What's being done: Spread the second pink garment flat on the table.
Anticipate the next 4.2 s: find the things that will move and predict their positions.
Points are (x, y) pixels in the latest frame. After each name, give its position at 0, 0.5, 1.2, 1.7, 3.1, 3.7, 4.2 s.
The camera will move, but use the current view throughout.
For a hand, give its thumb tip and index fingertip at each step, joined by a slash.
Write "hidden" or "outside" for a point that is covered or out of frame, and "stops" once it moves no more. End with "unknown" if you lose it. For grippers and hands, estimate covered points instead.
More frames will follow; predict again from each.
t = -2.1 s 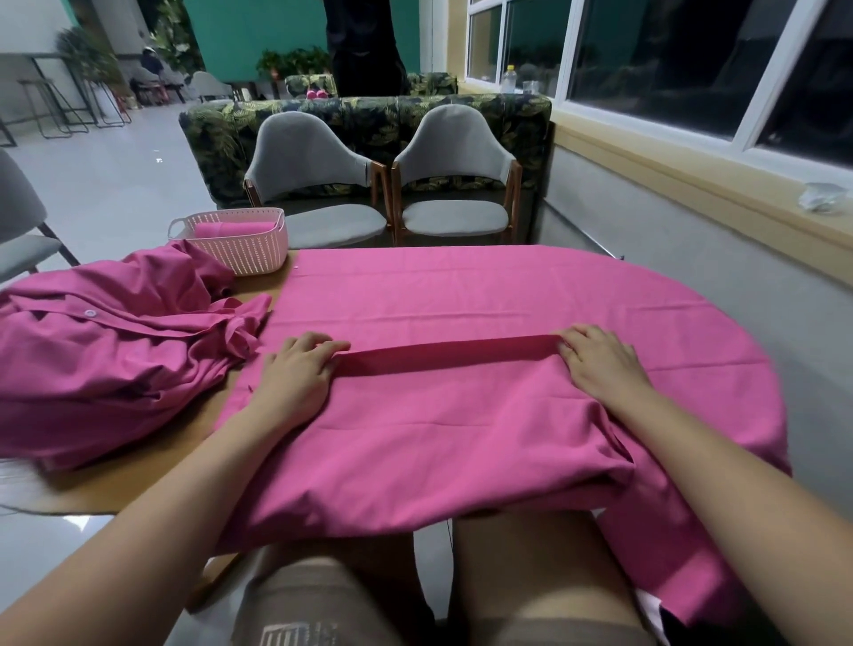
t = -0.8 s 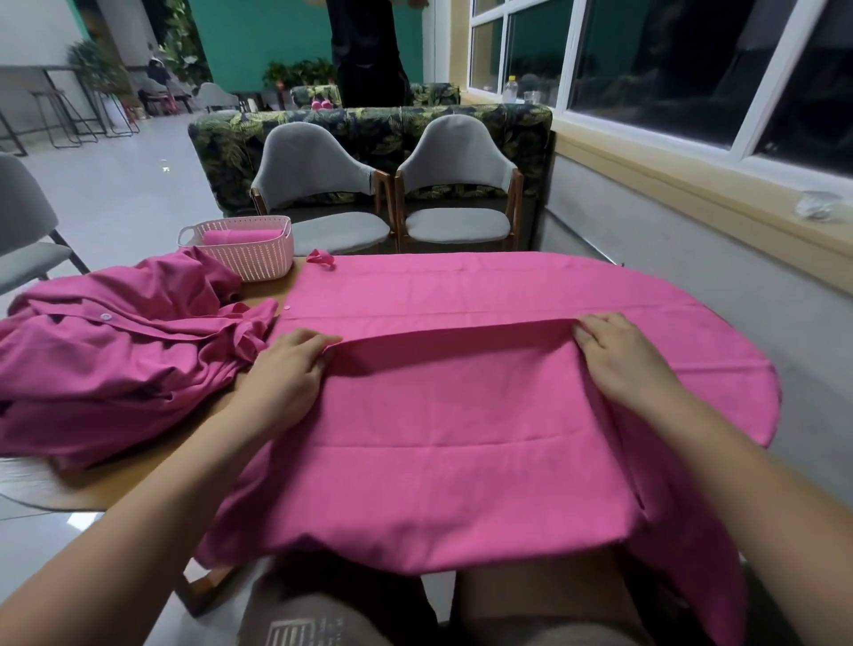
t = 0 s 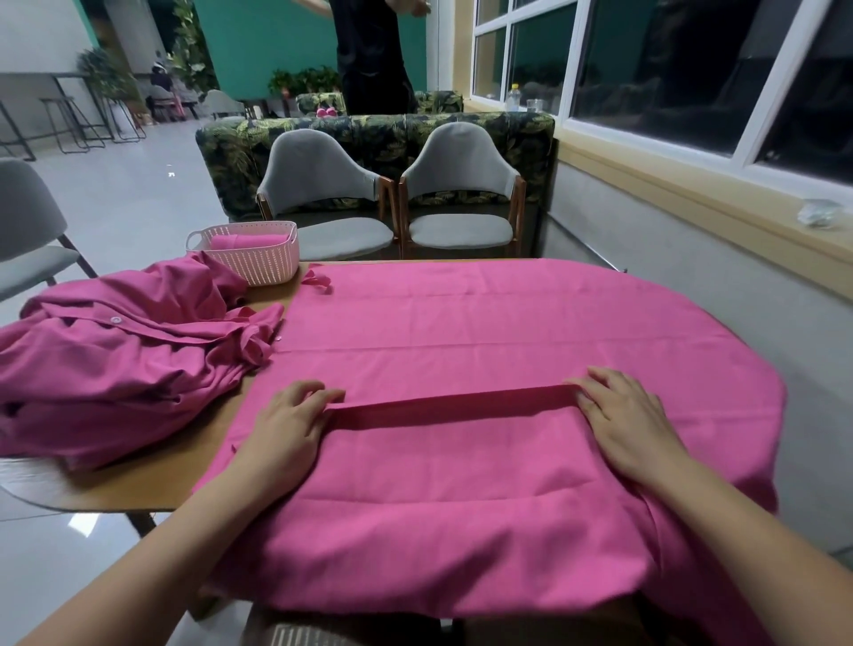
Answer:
flat pink garment: (496, 420) (490, 426) (466, 361) (466, 359) (458, 364) (457, 363) (464, 375)
left hand: (327, 410)/(339, 399) (301, 397)/(306, 399) (307, 222)/(311, 225) (332, 273)/(330, 277) (303, 286)/(303, 284) (310, 280)/(308, 279) (305, 288)/(300, 289)
right hand: (583, 394)/(571, 381) (606, 379)/(599, 384) (542, 214)/(550, 236) (501, 264)/(506, 274) (514, 270)/(513, 276) (515, 273)/(515, 279) (523, 286)/(526, 290)

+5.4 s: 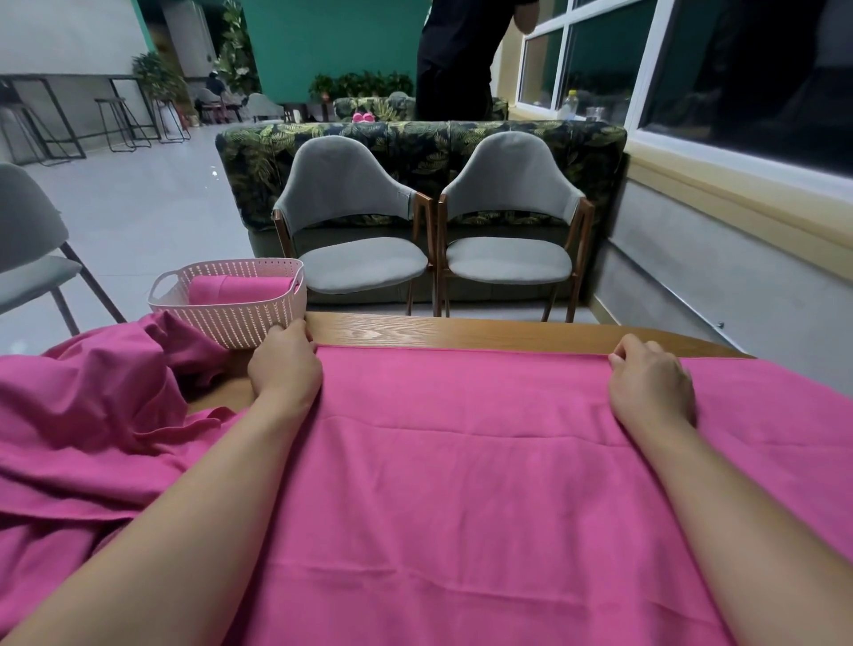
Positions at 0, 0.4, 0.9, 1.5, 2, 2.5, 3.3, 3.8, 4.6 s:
flat pink garment: (526, 499) (526, 503) (547, 505) (573, 507) (613, 542) (628, 543) (646, 530) (625, 523) (615, 518)
left hand: (309, 347)/(302, 344) (305, 344)/(306, 338) (513, 335)/(515, 337) (593, 360)/(579, 361) (594, 359)/(581, 363) (595, 359)/(584, 362) (592, 358)/(580, 359) (586, 353)/(571, 354) (579, 349)/(568, 350)
right hand: (618, 360)/(621, 366) (618, 361)/(619, 367) (621, 357)/(618, 360) (623, 361)/(623, 361) (773, 477)/(790, 471) outside outside (834, 362)/(846, 375) (815, 354)/(818, 361)

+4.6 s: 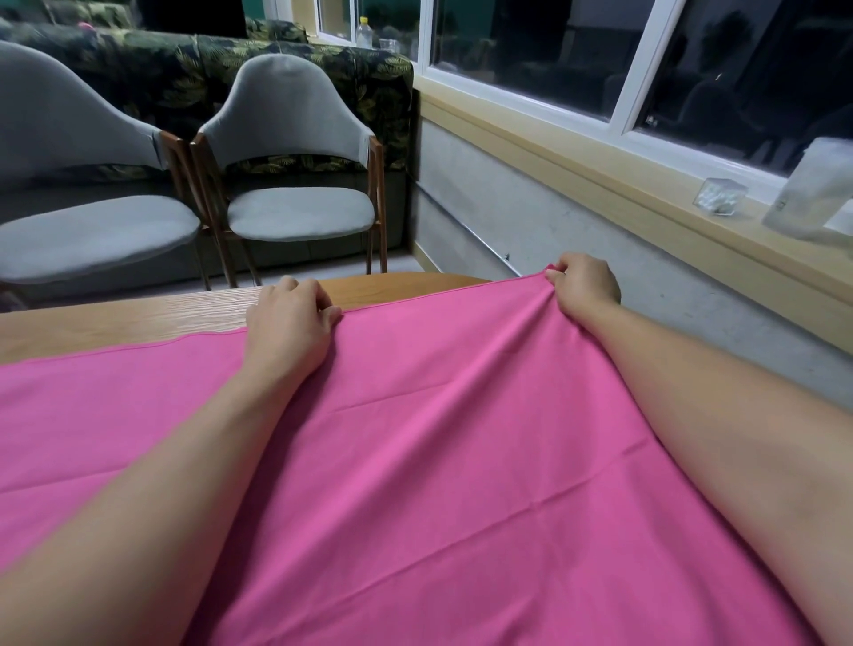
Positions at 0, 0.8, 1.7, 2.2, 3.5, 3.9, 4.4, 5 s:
flat pink garment: (400, 477) (409, 498) (413, 507) (362, 540) (291, 472) (291, 450) (274, 458) (278, 432)
left hand: (337, 308)/(325, 310) (346, 342)/(334, 335) (348, 349)/(338, 343) (207, 421)/(200, 392) (92, 401)/(80, 360) (100, 373)/(86, 339) (46, 503)/(30, 439) (55, 481)/(43, 419)
right hand: (551, 273)/(554, 280) (645, 368)/(663, 371) (673, 379)/(698, 399) (534, 380)/(535, 363) (325, 381)/(347, 336) (318, 356)/(340, 317) (331, 445)/(358, 383) (323, 421)/(352, 364)

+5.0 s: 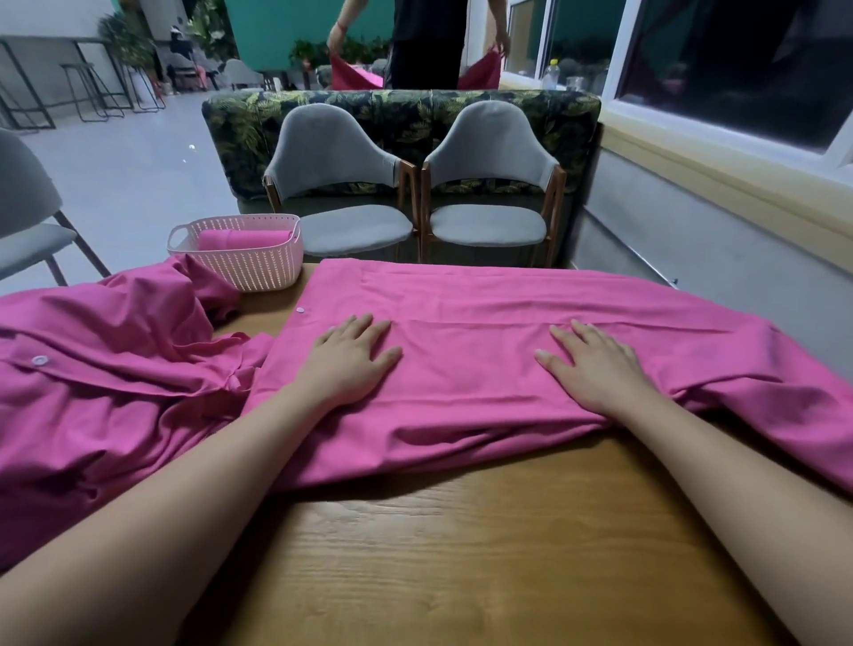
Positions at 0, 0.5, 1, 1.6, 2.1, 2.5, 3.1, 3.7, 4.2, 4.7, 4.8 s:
flat pink garment: (507, 353) (508, 355) (502, 352) (496, 346) (503, 350) (505, 351) (511, 358) (516, 374) (514, 382) (514, 410) (516, 411)
left hand: (398, 347)/(384, 318) (388, 403)/(383, 373) (341, 421)/(341, 415) (354, 420)/(343, 412) (343, 440)/(337, 432) (336, 440)/(326, 432) (313, 441)/(307, 434) (301, 474)/(293, 466) (266, 465)/(263, 466) (262, 533)/(259, 525) (263, 537)/(260, 528)
right hand: (541, 350)/(555, 324) (551, 380)/(553, 372) (544, 384)/(548, 387) (514, 395)/(523, 393) (541, 421)/(543, 415) (545, 422)/(549, 414) (573, 408)/(578, 410) (586, 450)/(589, 452) (600, 460)/(604, 466) (594, 535)/(599, 534) (596, 534)/(597, 529)

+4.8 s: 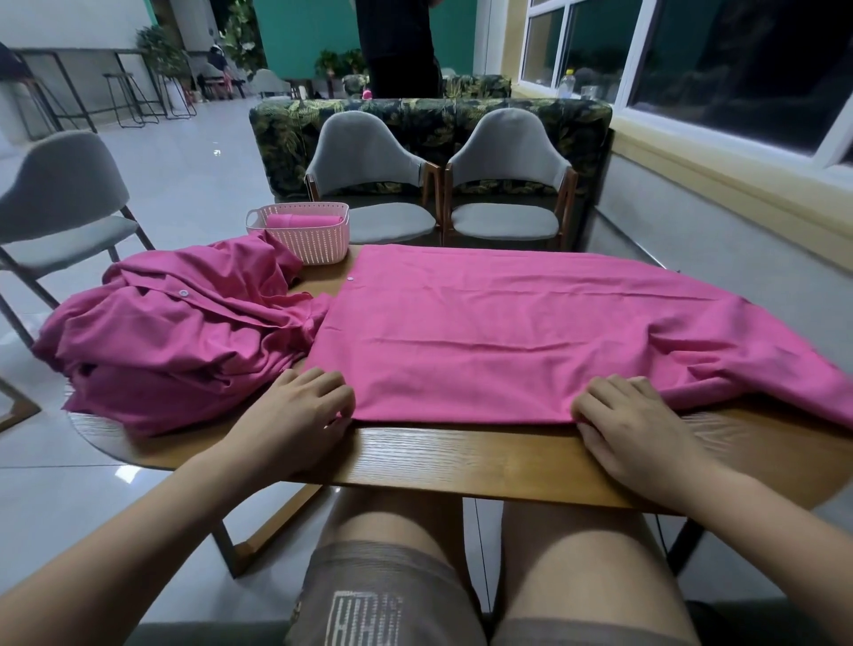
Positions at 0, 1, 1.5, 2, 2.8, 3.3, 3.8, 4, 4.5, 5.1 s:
flat pink garment: (529, 333) (536, 342) (506, 340) (519, 342) (534, 343) (534, 342) (532, 346) (510, 344) (527, 342) (551, 348)
left hand: (346, 418)/(341, 415) (503, 416)/(496, 405) (625, 426)/(618, 414) (641, 439)/(625, 421) (642, 452)/(637, 433) (637, 445)/(626, 437) (637, 446)/(632, 440) (632, 425)/(635, 422) (621, 412)/(618, 404) (645, 438)/(640, 425)
right hand: (586, 423)/(588, 422) (715, 413)/(717, 412) outside outside outside outside outside outside (835, 371)/(842, 381) (737, 388)/(737, 379)

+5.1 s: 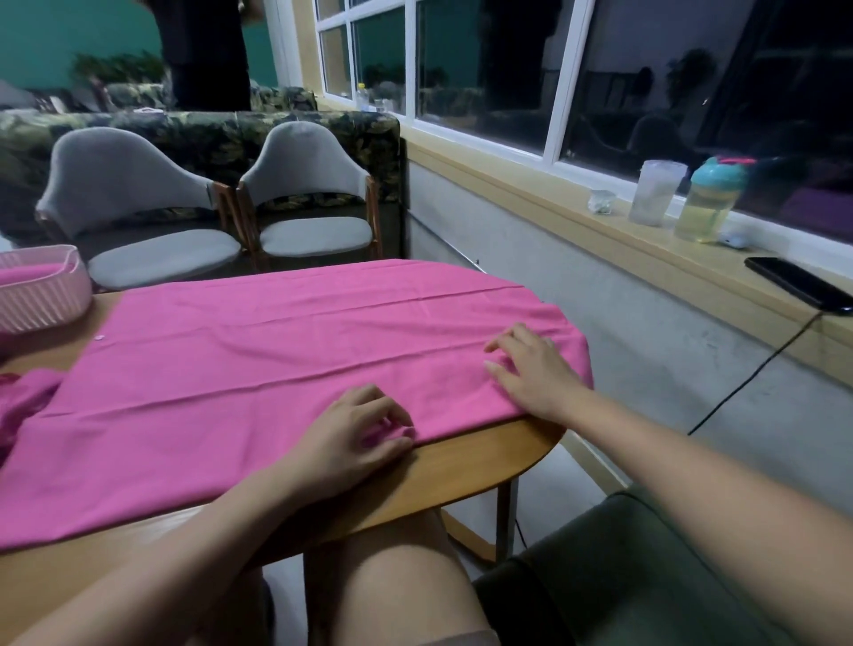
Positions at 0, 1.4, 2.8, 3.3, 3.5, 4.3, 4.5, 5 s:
flat pink garment: (320, 370) (317, 401) (317, 349) (334, 326) (335, 328) (344, 384) (344, 407) (337, 417)
left hand: (411, 438)/(408, 425) (161, 575)/(184, 487) (50, 378)/(52, 377) (142, 332)/(137, 333) (145, 340)/(140, 340) (123, 422)/(125, 415) (102, 456)/(107, 448) (81, 454)/(79, 452)
right hand: (490, 363)/(491, 354) (395, 480)/(383, 422) (397, 321)/(402, 328) (366, 292)/(374, 301) (367, 302)/(377, 308) (400, 356)/(407, 355) (407, 376)/(412, 372) (418, 361)/(416, 365)

